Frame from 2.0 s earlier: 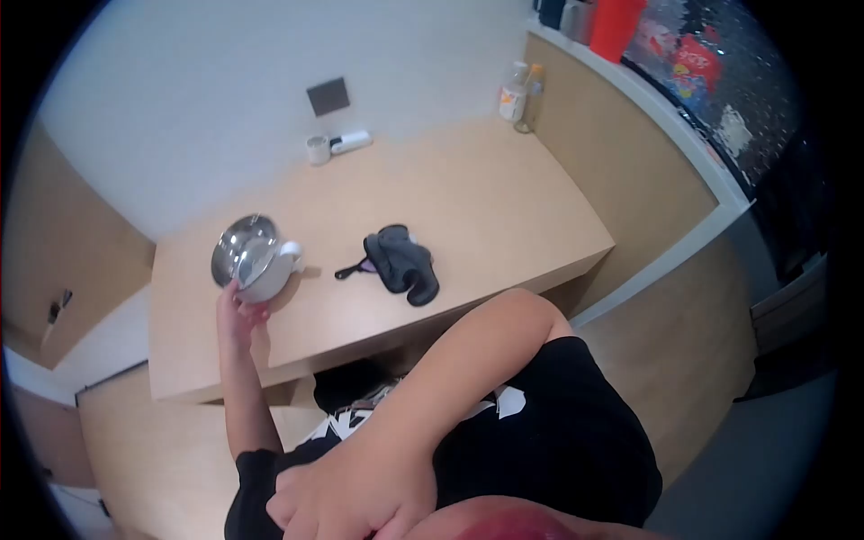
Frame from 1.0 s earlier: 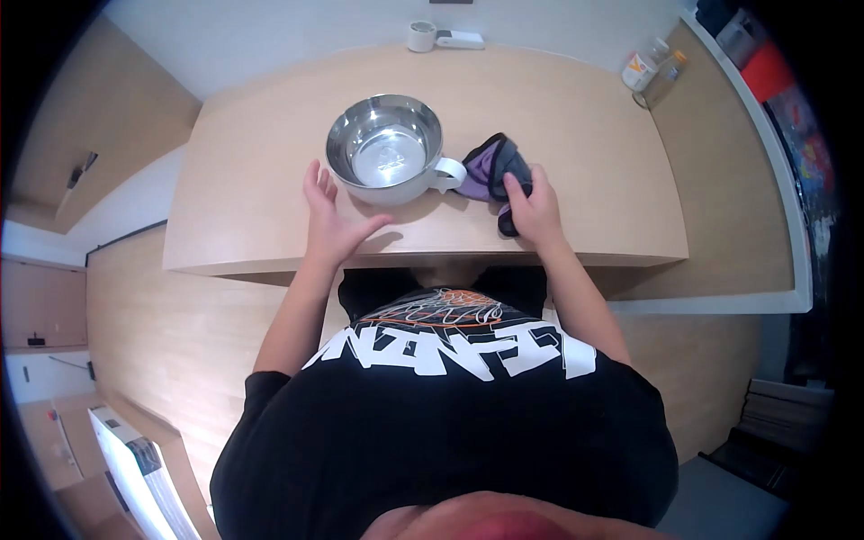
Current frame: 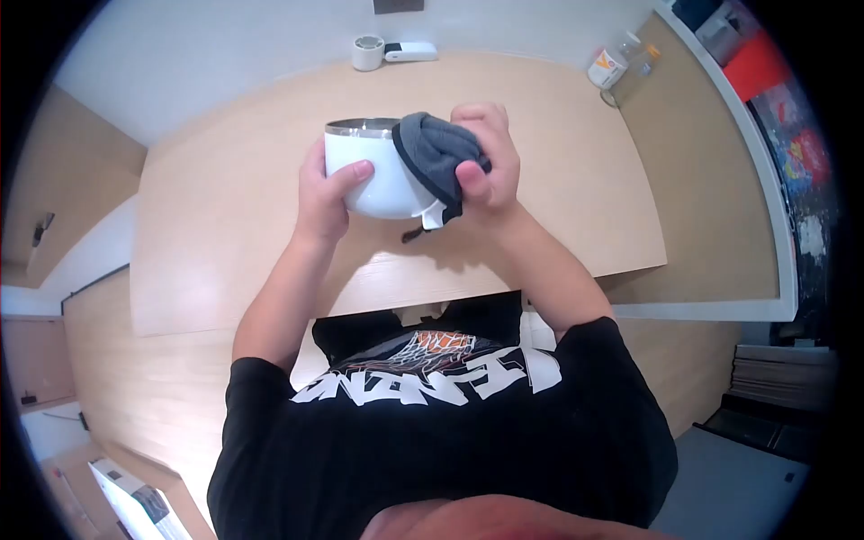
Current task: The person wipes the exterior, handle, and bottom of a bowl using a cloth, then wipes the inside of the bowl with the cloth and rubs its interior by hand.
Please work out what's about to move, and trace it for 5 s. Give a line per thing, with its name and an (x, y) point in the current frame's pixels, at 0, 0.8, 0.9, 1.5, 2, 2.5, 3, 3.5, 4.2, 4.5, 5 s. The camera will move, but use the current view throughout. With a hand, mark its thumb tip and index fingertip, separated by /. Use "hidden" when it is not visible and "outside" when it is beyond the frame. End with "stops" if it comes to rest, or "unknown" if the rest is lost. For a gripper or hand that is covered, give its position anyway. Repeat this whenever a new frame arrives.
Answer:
white bowl with steel interior and handle: (382, 169) (379, 158) (378, 162) (371, 168) (359, 148) (363, 154) (355, 154) (361, 162) (356, 153) (355, 158) (352, 161)
gray and purple cloth: (440, 159) (422, 147) (419, 156) (409, 161) (415, 157) (425, 176) (417, 172) (407, 177) (409, 170) (408, 181) (404, 194)
left hand: (365, 160)/(361, 131) (362, 169)/(346, 126) (353, 169)/(351, 129) (344, 172)/(348, 138) (332, 149)/(332, 131) (347, 168)/(324, 131) (326, 161)/(317, 131) (322, 158)/(338, 140) (318, 160)/(335, 139) (308, 157)/(328, 142) (329, 167)/(317, 140)
right hand: (441, 166)/(443, 129) (416, 154)/(426, 141) (420, 159)/(424, 146) (417, 160)/(408, 144) (410, 168)/(408, 144) (419, 141)/(411, 158) (411, 176)/(407, 168) (404, 180)/(402, 165) (401, 185)/(404, 149) (419, 188)/(399, 174) (403, 199)/(394, 179)

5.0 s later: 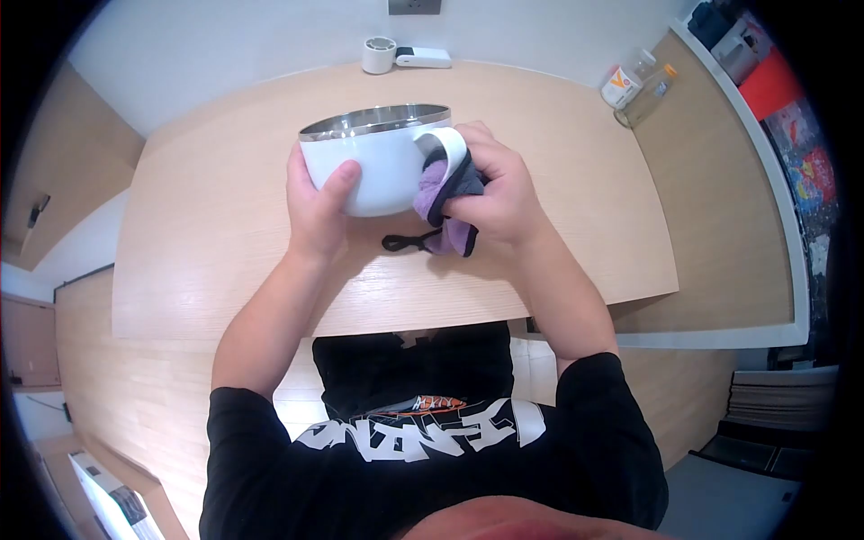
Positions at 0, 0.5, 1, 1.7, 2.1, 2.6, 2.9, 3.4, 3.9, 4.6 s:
white bowl with steel interior and handle: (375, 159) (368, 154) (360, 136) (375, 164) (357, 138) (380, 139) (343, 120) (409, 153) (410, 159) (382, 155)
gray and purple cloth: (452, 194) (462, 188) (453, 182) (447, 207) (456, 180) (517, 146) (501, 141) (514, 124) (531, 135) (465, 137)
left hand: (353, 161)/(337, 132) (362, 174)/(322, 122) (383, 188)/(289, 112) (325, 161)/(331, 127) (347, 179)/(300, 117) (374, 224)/(293, 102) (345, 207)/(264, 105) (396, 238)/(330, 116) (400, 267)/(315, 129) (329, 165)/(347, 132)
right hand: (439, 204)/(430, 179) (447, 174)/(436, 176) (451, 138)/(432, 150) (427, 212)/(414, 179) (442, 168)/(429, 167) (562, 106)/(528, 98) (547, 101)/(512, 104) (515, 123)/(480, 108) (518, 155)/(485, 112) (454, 180)/(457, 114)

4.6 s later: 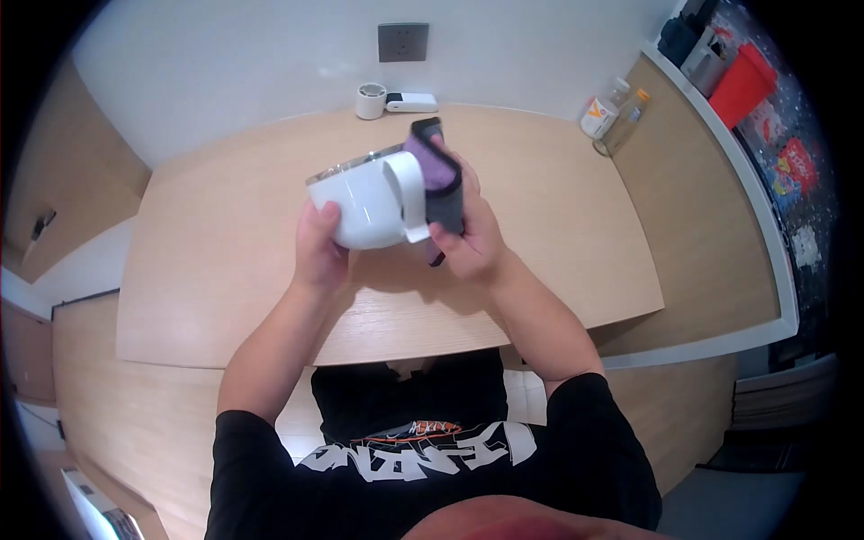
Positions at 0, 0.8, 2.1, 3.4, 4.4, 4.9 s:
white bowl with steel interior and handle: (373, 197) (372, 188) (383, 200) (396, 232) (396, 248) (382, 233)
gray and purple cloth: (437, 180) (436, 182) (437, 191) (458, 229) (452, 230) (403, 211)
left hand: (329, 205)/(344, 177) (347, 207)/(333, 172) (321, 190)/(360, 182) (361, 233)/(345, 174) (334, 213)/(334, 241) (317, 191)/(341, 215)
right hand: (430, 216)/(430, 161) (446, 183)/(424, 160) (441, 202)/(430, 175) (439, 215)/(450, 185) (435, 208)/(440, 194) (405, 226)/(393, 176)

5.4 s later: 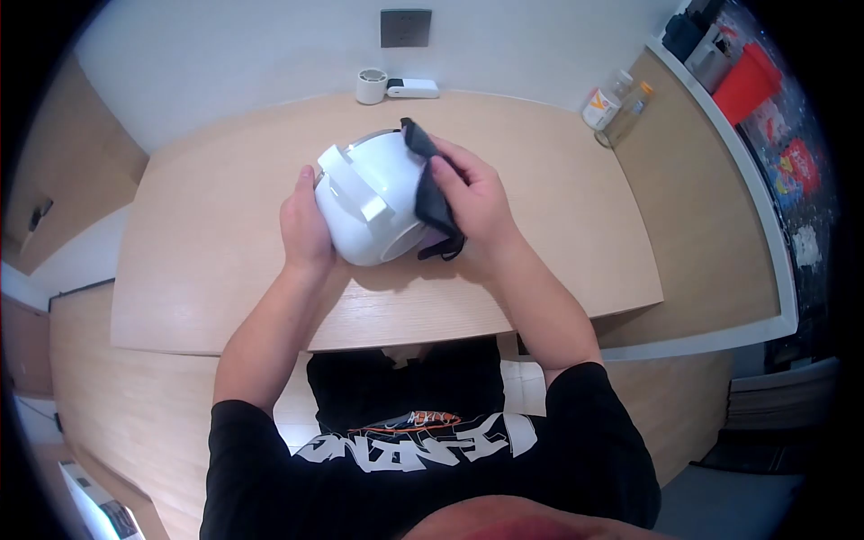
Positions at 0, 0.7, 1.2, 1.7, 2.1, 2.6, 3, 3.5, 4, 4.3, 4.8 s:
white bowl with steel interior and handle: (377, 197) (380, 201) (379, 210) (384, 206) (380, 210) (376, 215) (378, 201) (395, 196) (379, 219) (389, 207) (389, 217)
gray and purple cloth: (433, 189) (433, 182) (419, 150) (445, 191) (411, 185) (396, 184) (411, 183) (428, 177) (417, 171) (410, 186) (406, 172)
left hand: (305, 167)/(343, 171) (308, 170)/(346, 160) (317, 169)/(353, 160) (307, 180)/(347, 165) (327, 176)/(361, 160) (324, 179)/(359, 165) (315, 185)/(347, 170) (308, 182)/(339, 160) (350, 214)/(364, 185) (346, 221)/(363, 192) (361, 220)/(370, 185)
right hand: (430, 162)/(418, 143) (427, 146)/(406, 138) (393, 186)/(372, 165) (434, 152)/(409, 150) (413, 172)/(401, 141) (387, 199)/(382, 152) (402, 171)/(419, 139) (423, 159)/(434, 133) (383, 209)/(369, 193) (410, 168)/(403, 145) (391, 201)/(373, 172)

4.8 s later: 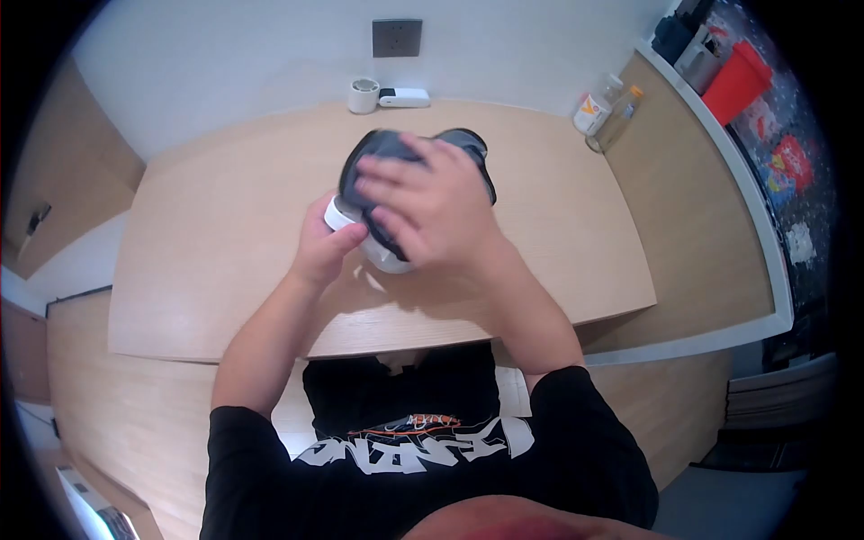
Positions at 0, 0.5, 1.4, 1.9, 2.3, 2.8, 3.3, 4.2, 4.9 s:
white bowl with steel interior and handle: (386, 224) (403, 206) (398, 203) (400, 209) (407, 207) (418, 199) (397, 213) (399, 226) (390, 231)
gray and purple cloth: (402, 180) (455, 186) (426, 194) (417, 195) (437, 196) (462, 195) (431, 199) (432, 209) (417, 204)
left hand: (360, 227)/(367, 193) (352, 241)/(368, 203) (372, 246)/(383, 199) (378, 249)/(392, 200) (380, 261)/(391, 208) (388, 263)/(385, 185) (354, 209)/(370, 185) (359, 217)/(372, 203) (358, 218)/(372, 205)
right hand: (389, 208)/(370, 180) (443, 147)/(424, 151) (425, 171)/(417, 147) (417, 195)/(411, 156) (436, 176)/(429, 145) (451, 175)/(444, 142) (418, 198)/(425, 144) (432, 180)/(418, 158) (400, 225)/(382, 189)

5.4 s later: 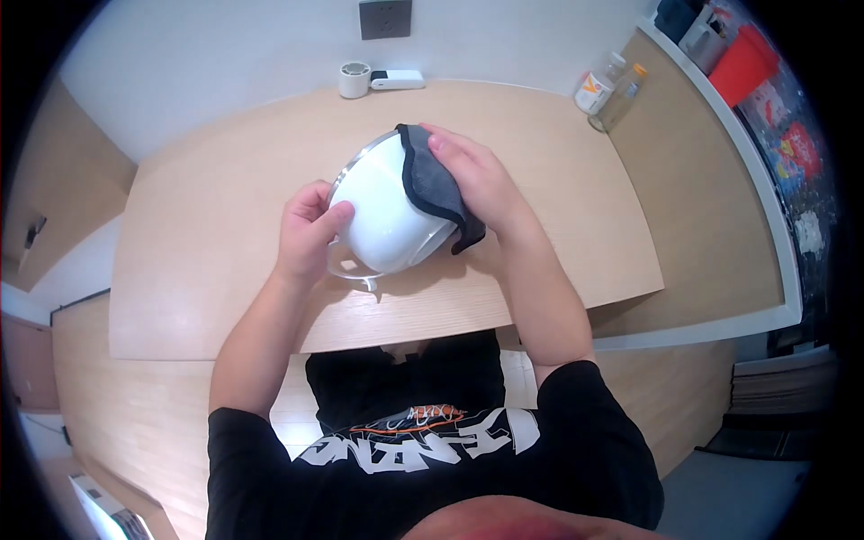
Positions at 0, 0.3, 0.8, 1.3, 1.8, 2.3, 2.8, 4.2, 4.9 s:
white bowl with steel interior and handle: (390, 202) (389, 204) (390, 203) (391, 202) (388, 215) (407, 202) (391, 213) (430, 205) (408, 202)
gray and purple cloth: (436, 184) (435, 184) (435, 183) (435, 183) (411, 198) (458, 165) (416, 191) (463, 148) (411, 158)
left hand: (344, 204)/(344, 206) (348, 204)/(345, 205) (349, 204)/(348, 204) (352, 201)/(352, 206) (361, 206)/(359, 214) (358, 222)/(359, 218) (366, 225)/(367, 199) (384, 258)/(377, 247) (390, 235)/(406, 213)
right hand: (433, 139)/(419, 132) (431, 142)/(420, 130) (432, 142)/(420, 131) (433, 142)/(421, 131) (405, 206)/(391, 162) (451, 135)/(430, 141) (415, 192)/(393, 155) (480, 136)/(460, 133) (408, 216)/(378, 191)

